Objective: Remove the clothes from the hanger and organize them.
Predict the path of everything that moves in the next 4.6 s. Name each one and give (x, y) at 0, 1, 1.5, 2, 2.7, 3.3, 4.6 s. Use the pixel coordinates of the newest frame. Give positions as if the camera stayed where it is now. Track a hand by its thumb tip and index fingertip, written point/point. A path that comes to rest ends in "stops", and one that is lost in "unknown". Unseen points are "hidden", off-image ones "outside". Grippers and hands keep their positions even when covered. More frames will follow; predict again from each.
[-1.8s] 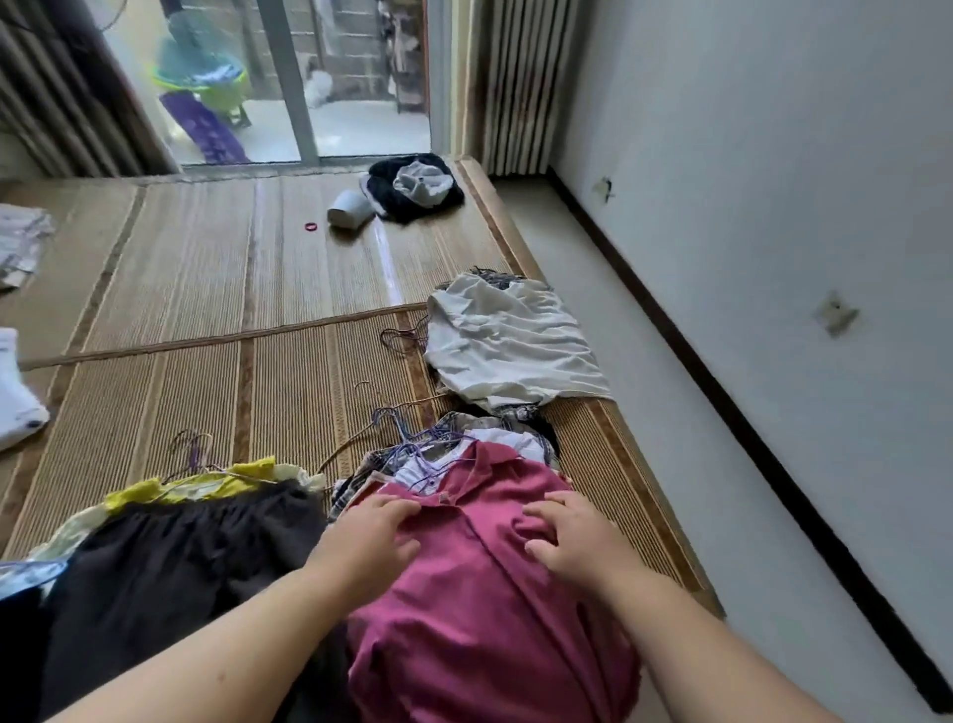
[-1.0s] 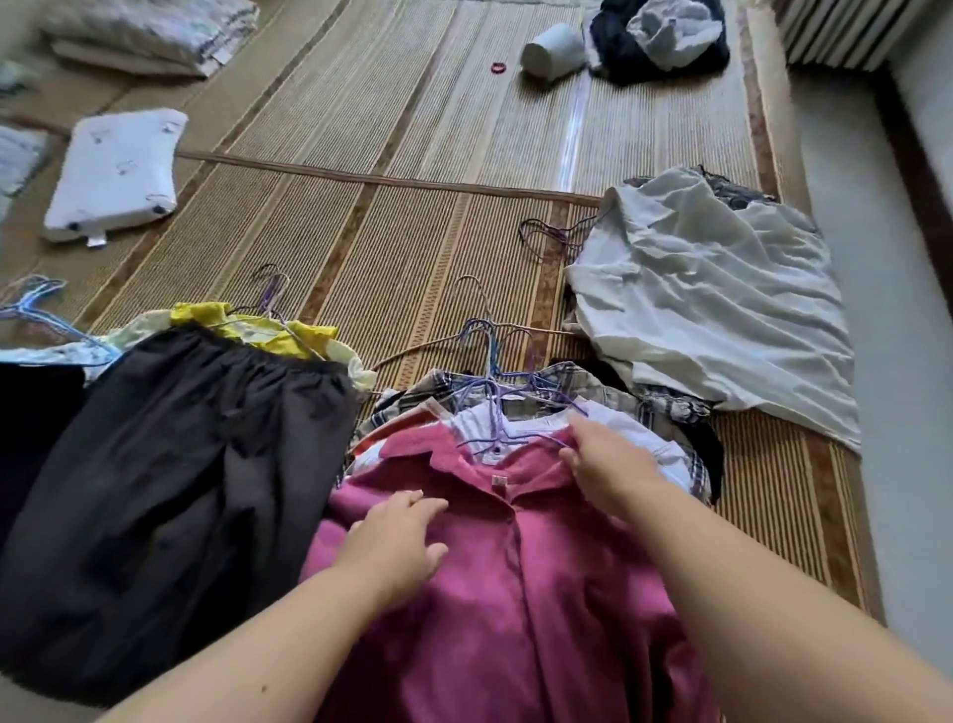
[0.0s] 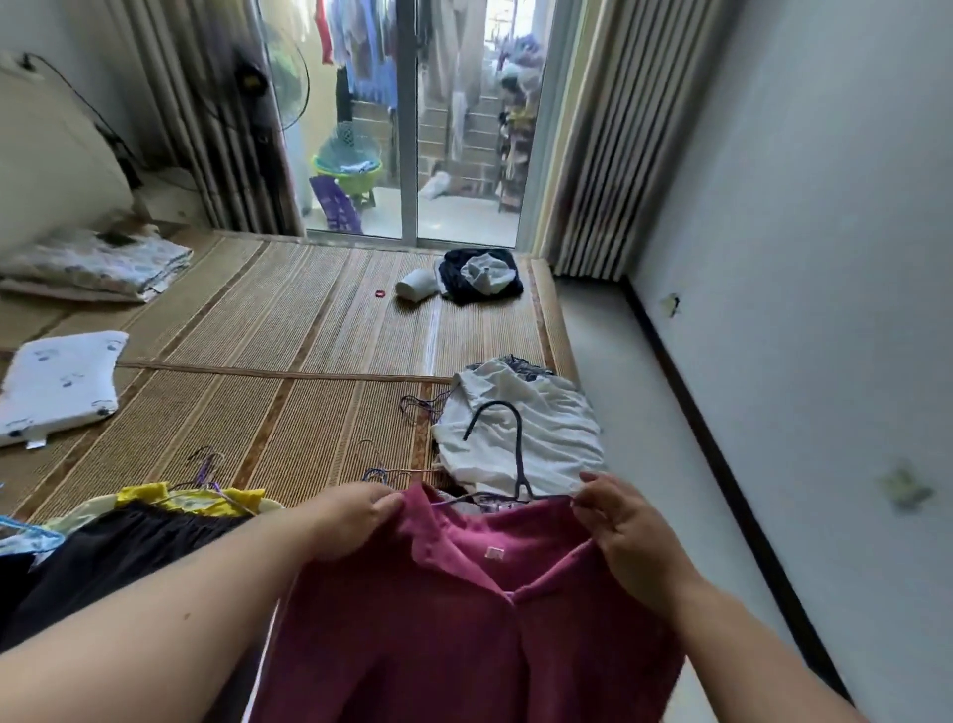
magenta collared shirt on hanger: (476, 656) outside outside (767, 282) (599, 247) (524, 275) (499, 333)
left hand: (402, 495)/(394, 521) outside (853, 327)/(847, 331) (700, 238)/(693, 240) (559, 238)/(555, 240) (471, 267)/(464, 269) (552, 239)/(535, 239)
right hand: (569, 514)/(562, 515) outside outside (778, 202)/(769, 202) (586, 195)/(581, 198) (482, 231)/(480, 235) (551, 241)/(535, 241)

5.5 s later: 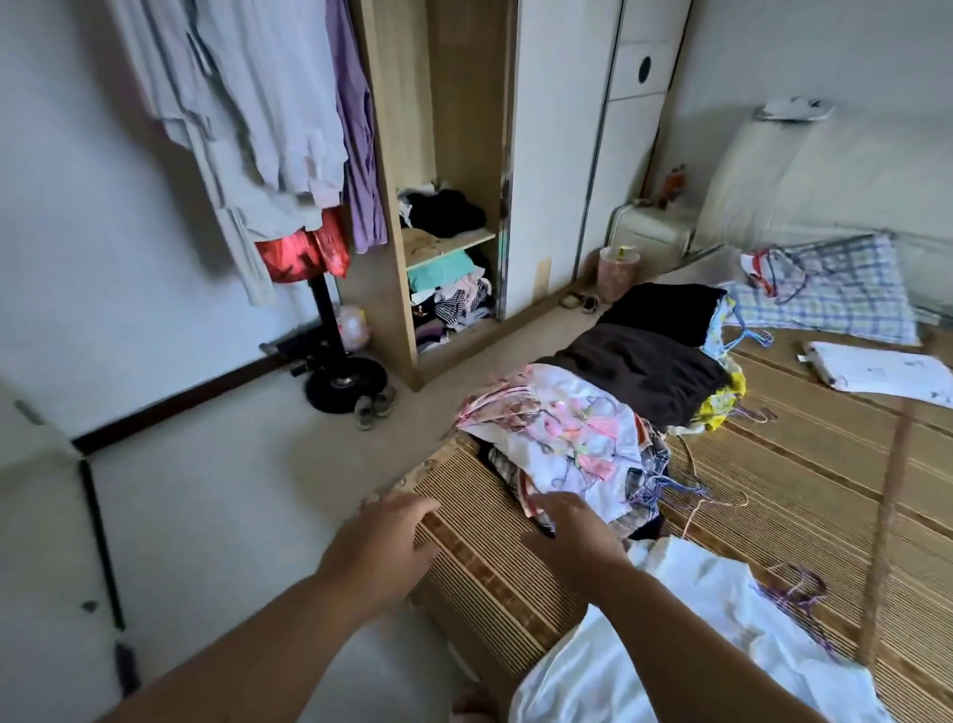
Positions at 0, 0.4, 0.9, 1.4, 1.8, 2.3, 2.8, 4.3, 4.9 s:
pink floral dress on hanger: (543, 417) (543, 417) (543, 417) (543, 417) (543, 417) (543, 417) (543, 417) (565, 263) (571, 221)
left hand: (441, 535)/(443, 488) (367, 361)/(368, 341) (330, 279)/(338, 271) (407, 269)/(424, 262) (503, 264)/(524, 260) (569, 299)/(589, 307) (576, 365)/(590, 378) (605, 203)/(600, 207) (627, 170)/(619, 169)
right hand: (523, 532)/(524, 491) (427, 361)/(428, 348) (385, 295)/(394, 280) (443, 289)/(455, 284) (535, 294)/(551, 295) (565, 338)/(584, 349) (560, 408)/(583, 423) (619, 241)/(612, 244) (621, 208)/(611, 207)

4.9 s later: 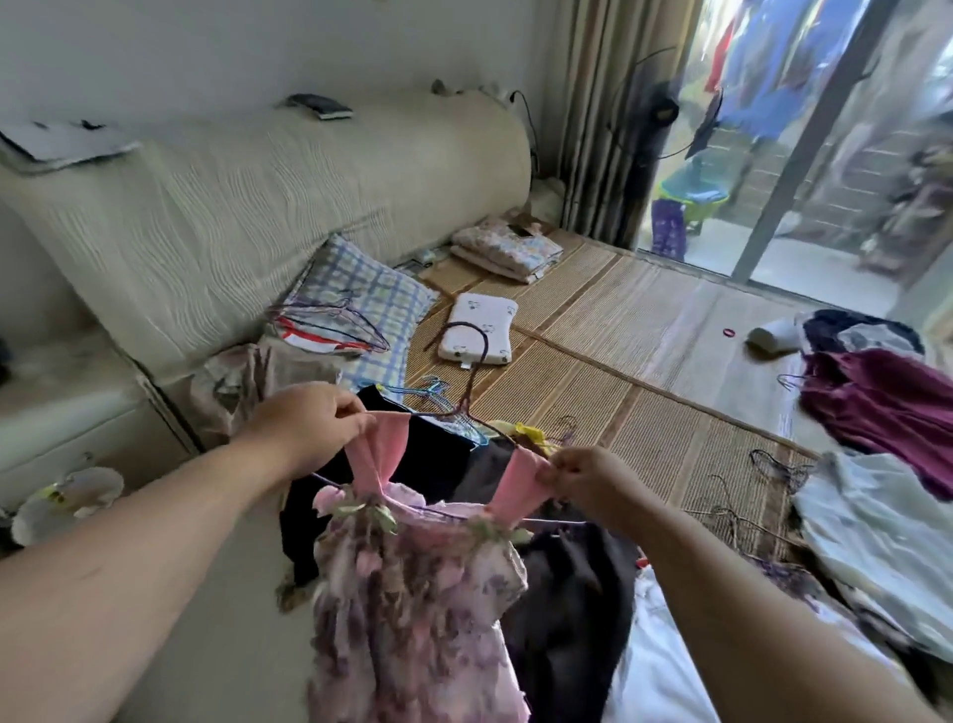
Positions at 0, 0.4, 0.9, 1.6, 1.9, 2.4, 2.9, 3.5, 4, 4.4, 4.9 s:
pink floral dress on hanger: (417, 619) (449, 508) (530, 485) (542, 514) (520, 520) stops
white dark-buttoned jacket on hanger: (663, 663) (663, 663) (663, 663) (663, 663) (663, 663) (663, 663) (663, 663) (780, 672) (881, 676) outside hidden
left hand: (373, 415)/(363, 431) (453, 386)/(450, 394) (531, 388)/(529, 394) (554, 448)/(550, 435) (585, 456)/(592, 435) (677, 606)/(684, 563) (756, 632)/(749, 597) (743, 607)/(728, 573) (797, 577)/(797, 581) outside outside
right hand: (538, 473)/(552, 495) (593, 444)/(597, 459) (620, 425)/(618, 434) (596, 465)/(606, 456) (619, 481)/(622, 454) (778, 633)/(777, 588) (862, 681)/(860, 637) (810, 610)/(800, 611) (927, 626)/(934, 634) outside unknown

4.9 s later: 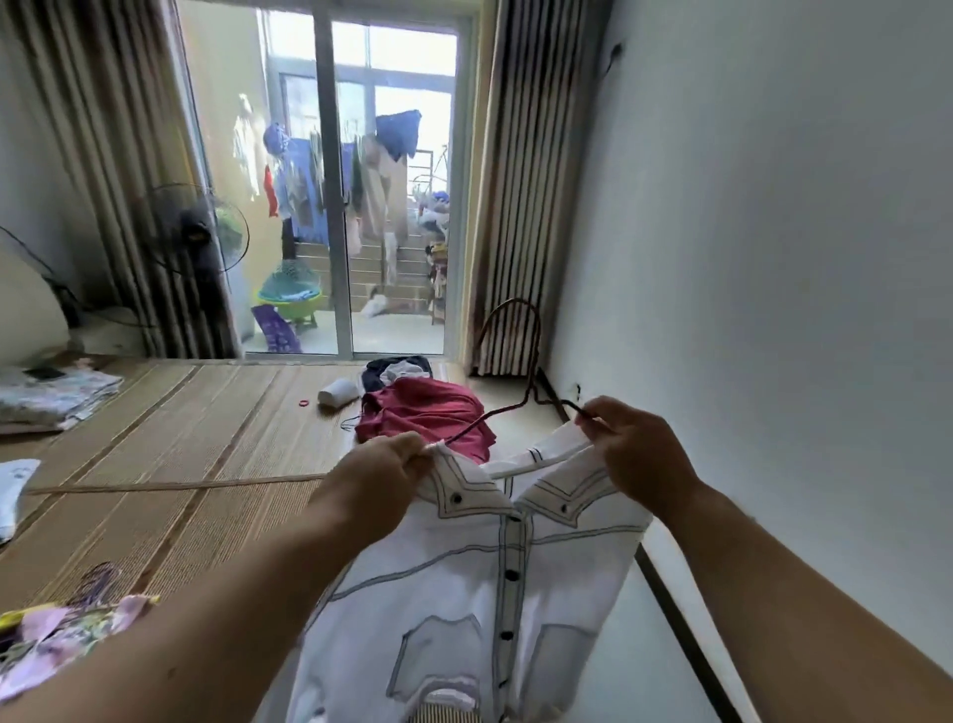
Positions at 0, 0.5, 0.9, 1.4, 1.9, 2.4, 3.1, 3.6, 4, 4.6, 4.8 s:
white dark-buttoned jacket on hanger: (484, 604) (738, 597) (715, 543) (621, 422) (550, 369) (483, 356) (413, 414) (426, 411) stops
left hand: (432, 441)/(435, 456) (701, 448)/(692, 461) (665, 421)/(664, 433) (583, 339)/(581, 350) (526, 331)/(529, 330) (453, 330)/(452, 331) (371, 407)/(372, 406) (395, 369)/(379, 368) (470, 331)/(450, 327) (546, 398)/(521, 394) (588, 445)/(562, 443)
right hand: (576, 420)/(568, 419) (806, 427)/(793, 432) (745, 394)/(737, 399) (630, 319)/(625, 323) (552, 310)/(549, 313) (468, 305)/(464, 307) (381, 381)/(377, 385) (404, 363)/(388, 357) (468, 333)/(450, 323) (534, 383)/(510, 379) (564, 430)/(537, 430)

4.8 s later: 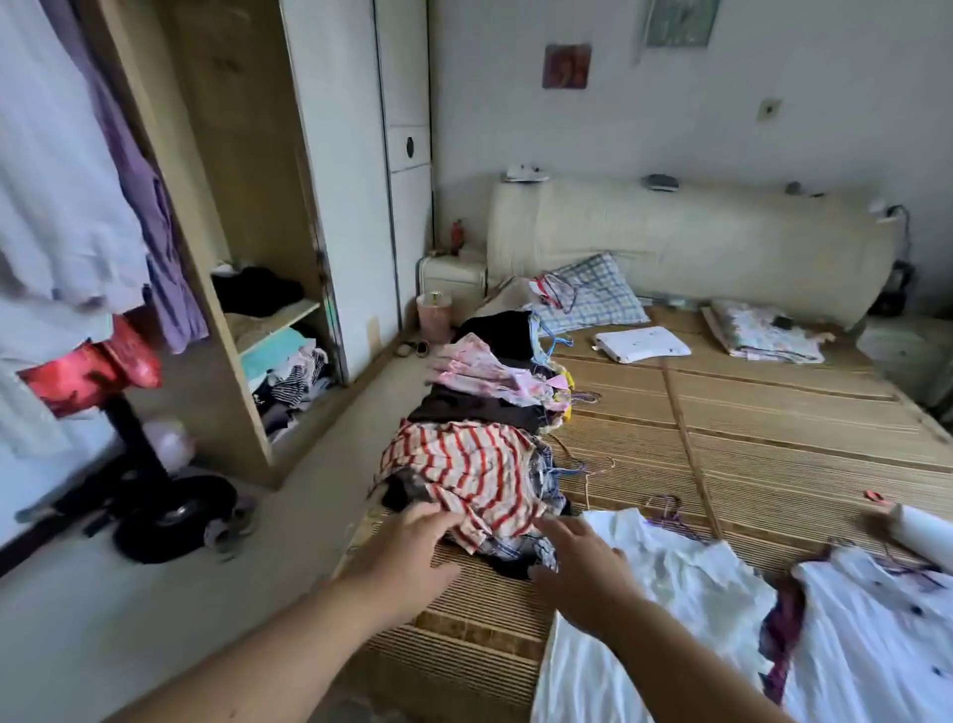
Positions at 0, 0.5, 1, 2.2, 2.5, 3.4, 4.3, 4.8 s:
red and cream striped shirt on hanger: (469, 474) (469, 474) (469, 474) (469, 474) (469, 474) (481, 460) (398, 397) (210, 584)
left hand: (463, 556)/(466, 501) (284, 459)/(299, 429) (279, 370)/(292, 354) (424, 351)/(444, 352) (471, 383)/(490, 387) (516, 431)/(536, 435) (452, 362)/(447, 364) (299, 485)/(291, 498)
right hand: (531, 564)/(528, 512) (332, 468)/(343, 438) (321, 376)/(330, 360) (449, 391)/(471, 395) (492, 423)/(517, 430) (520, 463)/(511, 461) (393, 387)/(381, 394) (63, 671)/(81, 704)

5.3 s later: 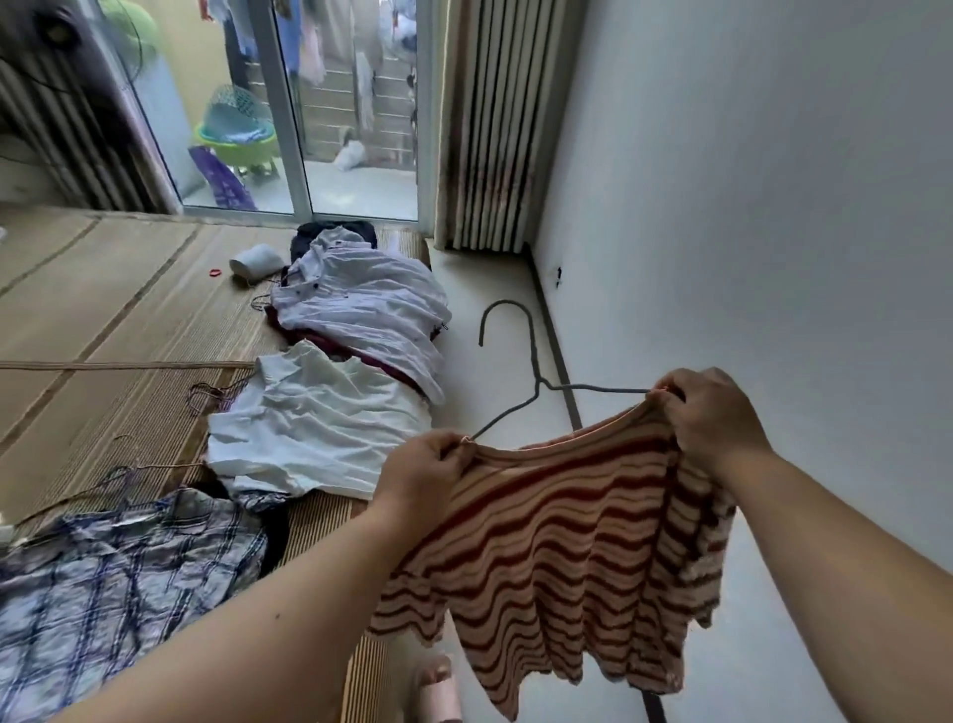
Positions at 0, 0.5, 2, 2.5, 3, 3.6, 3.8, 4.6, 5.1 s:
red and cream striped shirt on hanger: (558, 552) (404, 376) (272, 413) stops
grey plaid shirt on hanger: (112, 596) (112, 596) (112, 596) (68, 608) (13, 620) outside outside (427, 125) (504, 130)
left hand: (472, 441)/(482, 455) (344, 328)/(350, 336) (206, 434)/(192, 433) (140, 577)/(99, 578) (101, 584)/(57, 585) outside outside (326, 100)/(321, 97) (431, 158)/(438, 156)
right hand: (655, 385)/(651, 391) (452, 274)/(453, 283) (239, 399)/(226, 396) (159, 511)/(162, 509) (128, 516)/(129, 516) outside outside (417, 93)/(407, 92) (485, 99)/(477, 100)

